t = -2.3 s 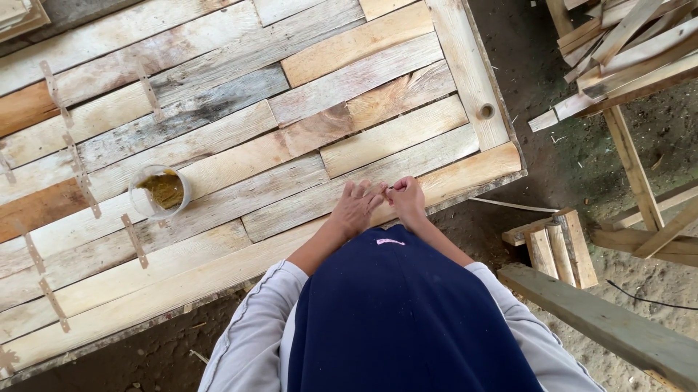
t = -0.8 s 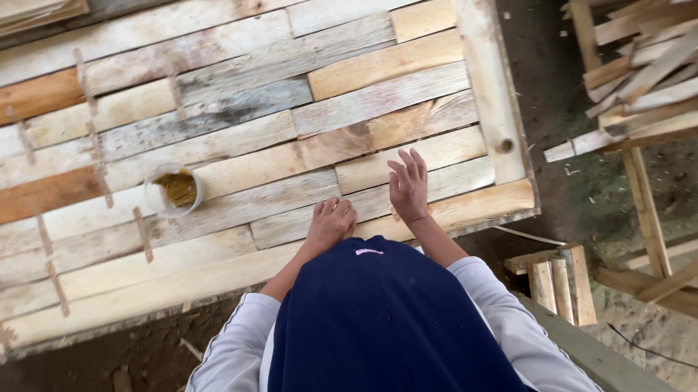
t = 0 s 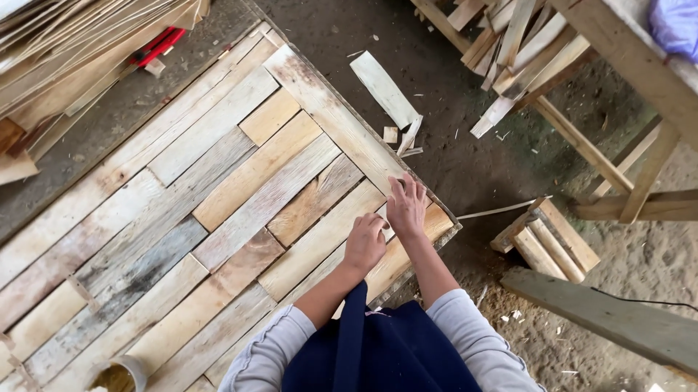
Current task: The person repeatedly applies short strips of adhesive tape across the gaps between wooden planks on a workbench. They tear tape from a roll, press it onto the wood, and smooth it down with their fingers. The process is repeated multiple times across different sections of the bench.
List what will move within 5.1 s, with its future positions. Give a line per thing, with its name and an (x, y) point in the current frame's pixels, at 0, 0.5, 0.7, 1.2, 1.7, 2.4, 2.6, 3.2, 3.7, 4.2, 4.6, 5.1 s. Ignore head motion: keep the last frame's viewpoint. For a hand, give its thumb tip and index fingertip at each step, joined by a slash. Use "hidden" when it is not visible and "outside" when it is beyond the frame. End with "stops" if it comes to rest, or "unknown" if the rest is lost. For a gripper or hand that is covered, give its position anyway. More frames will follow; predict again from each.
small brown tape roll: (363, 214) (341, 227) (296, 276) outside outside outside outside outside outside outside outside outside
left hand: (380, 233)/(386, 231) (328, 231)/(337, 225) (294, 273)/(299, 259) outside outside outside outside outside outside outside outside outside
right hand: (389, 198)/(390, 179) (339, 242)/(346, 217) (292, 301)/(299, 269) outside outside outside outside outside outside outside outside outside

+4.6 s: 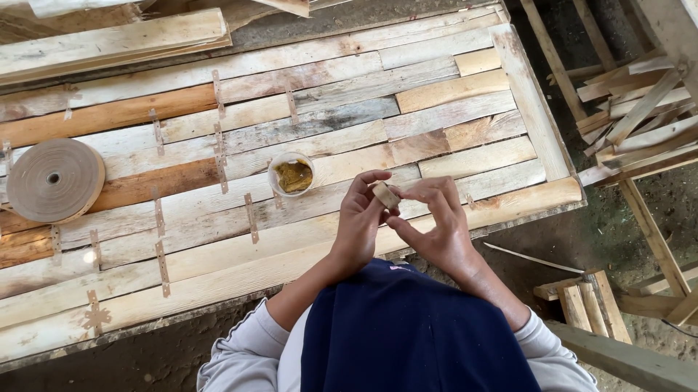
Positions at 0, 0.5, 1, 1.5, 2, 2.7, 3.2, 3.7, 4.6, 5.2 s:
small brown tape roll: (385, 196) (416, 197) (419, 204) (427, 214) (428, 225) (385, 219) (359, 200) (388, 199) (397, 204) (418, 210)
short brown tape scrap: hidden hidden hidden hidden (442, 204) (428, 204) (471, 203) (433, 214) (448, 214) (458, 220)
left hand: (390, 188)/(389, 175) (419, 212)/(409, 189) (417, 215)/(418, 195) (419, 225)/(432, 212) (426, 240)/(422, 239) (372, 212)/(380, 243) (340, 181)/(350, 218) (375, 180)/(380, 212) (382, 194)/(396, 204) (415, 222)/(418, 217)
right hand: (388, 215)/(402, 194) (421, 201)/(425, 184) (431, 206)/(432, 194) (439, 204)/(438, 197) (453, 202)/(452, 198) (474, 194)/(462, 196) (483, 193)/(471, 189) (393, 221)/(404, 184) (414, 214)/(421, 193) (424, 210)/(424, 200)

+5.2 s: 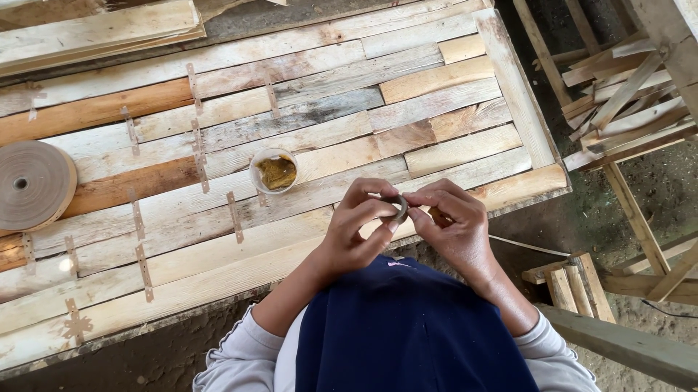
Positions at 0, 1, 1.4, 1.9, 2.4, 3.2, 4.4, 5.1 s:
large brown tape roll: (28, 185) (28, 185) (28, 185) (28, 185) (28, 185) (22, 182) (16, 176) (78, 228)
left hand: (395, 222)/(398, 216) (397, 263)/(393, 249) (371, 304)/(362, 302) (326, 298)/(325, 297) (227, 275)/(233, 266) (22, 239)/(15, 225) outside (23, 247)/(73, 233)
right hand: (406, 208)/(404, 198) (383, 264)/(379, 266) (333, 297)/(341, 294) (293, 306)/(299, 302) (219, 264)/(202, 255) (66, 218)/(61, 208) (64, 171)/(73, 166) (111, 158)/(116, 150)

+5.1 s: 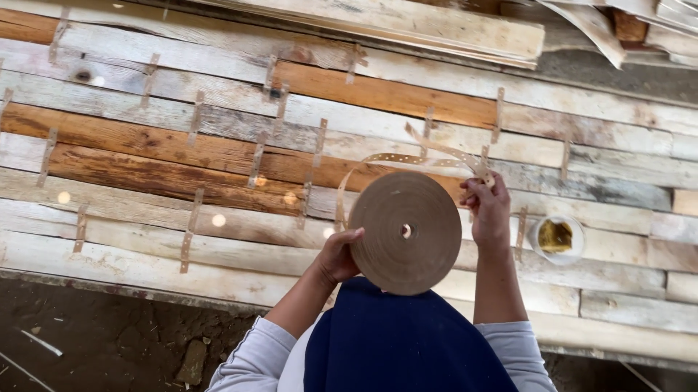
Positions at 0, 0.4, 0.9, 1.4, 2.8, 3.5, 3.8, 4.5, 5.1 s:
large brown tape roll: (405, 232) (508, 344) (581, 374) outside (631, 327) outside (649, 380) (637, 387) outside
long perforated tape strip: (436, 158) (657, 241) (691, 304) outside outside outside outside (633, 286) (686, 298)
left hand: (362, 232)/(382, 227) (478, 310)/(516, 322) (560, 356)/(574, 358) (624, 386)/outside (593, 289)/(627, 284) (676, 370)/(657, 372) (638, 345)/(651, 372) (625, 355)/(634, 386) outside
right hand: (470, 183)/(475, 176) (664, 267)/(673, 258) outside outside/(673, 386) outside/(643, 341) (697, 377)/(668, 373) outside/(687, 317) (638, 320)/(629, 329) (677, 334)/(679, 324)

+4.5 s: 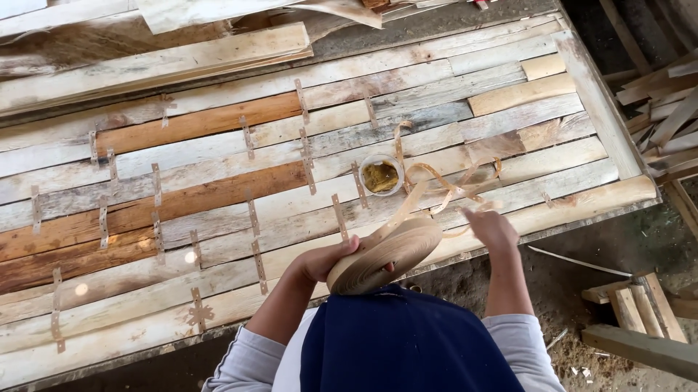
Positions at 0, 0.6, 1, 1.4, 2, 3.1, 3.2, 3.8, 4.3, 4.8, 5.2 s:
large brown tape roll: (385, 257) (383, 274) (382, 276) (385, 274) (357, 249) (363, 267) (361, 270) (361, 242) (310, 219) (304, 226) (304, 228)
long perforated tape strip: (449, 187) (448, 175) (439, 190) (442, 189) (447, 202) (446, 192) (446, 191) (444, 187) (448, 191) (451, 193) (454, 191)
left hand: (363, 236)/(393, 258) (366, 271)/(397, 267) (368, 265)/(398, 263) (363, 249)/(402, 267) (325, 222)/(368, 243) (372, 240)/(386, 263) (374, 236)/(387, 264) (353, 235)/(377, 231) (271, 210)/(298, 207) (263, 219)/(271, 214) (268, 210)/(259, 203)
right hand: (459, 212)/(471, 225) (455, 206)/(456, 198) (463, 204)/(464, 184) (416, 238)/(416, 240) (445, 203)/(448, 189) (392, 250)/(384, 235) (383, 255)/(376, 239) (389, 185)/(390, 178) (346, 234)/(351, 233) (364, 221)/(368, 222) (404, 199)/(423, 186)

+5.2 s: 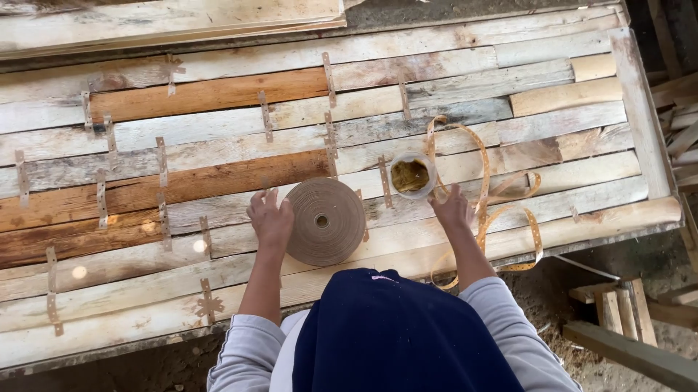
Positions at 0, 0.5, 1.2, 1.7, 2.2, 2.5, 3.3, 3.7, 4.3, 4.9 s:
plastic cup with yellow sponge: (412, 175) (410, 178) (491, 161) (484, 165) stops
long perforated tape strip: (483, 198) (556, 196) (598, 191) (586, 185) (578, 183) (574, 185) (598, 189) (586, 198) (576, 195) (569, 194)
left hand: (285, 202)/(275, 192) (401, 186)/(377, 176) (523, 175)/(513, 161) (541, 199)/(540, 208) (475, 183)/(478, 193) (472, 182)/(477, 192) (503, 202)/(515, 203) (489, 215)/(489, 210) (456, 211)/(453, 210) (455, 212)/(449, 210)
right hand: (429, 201)/(450, 188) (609, 173)/(607, 172) (605, 185)/(617, 187) (584, 141)/(593, 123) (496, 187)/(481, 167) (481, 200)/(468, 172) (502, 173)/(483, 183) (497, 215)/(486, 229) (469, 251)/(465, 258) (462, 250)/(457, 256)

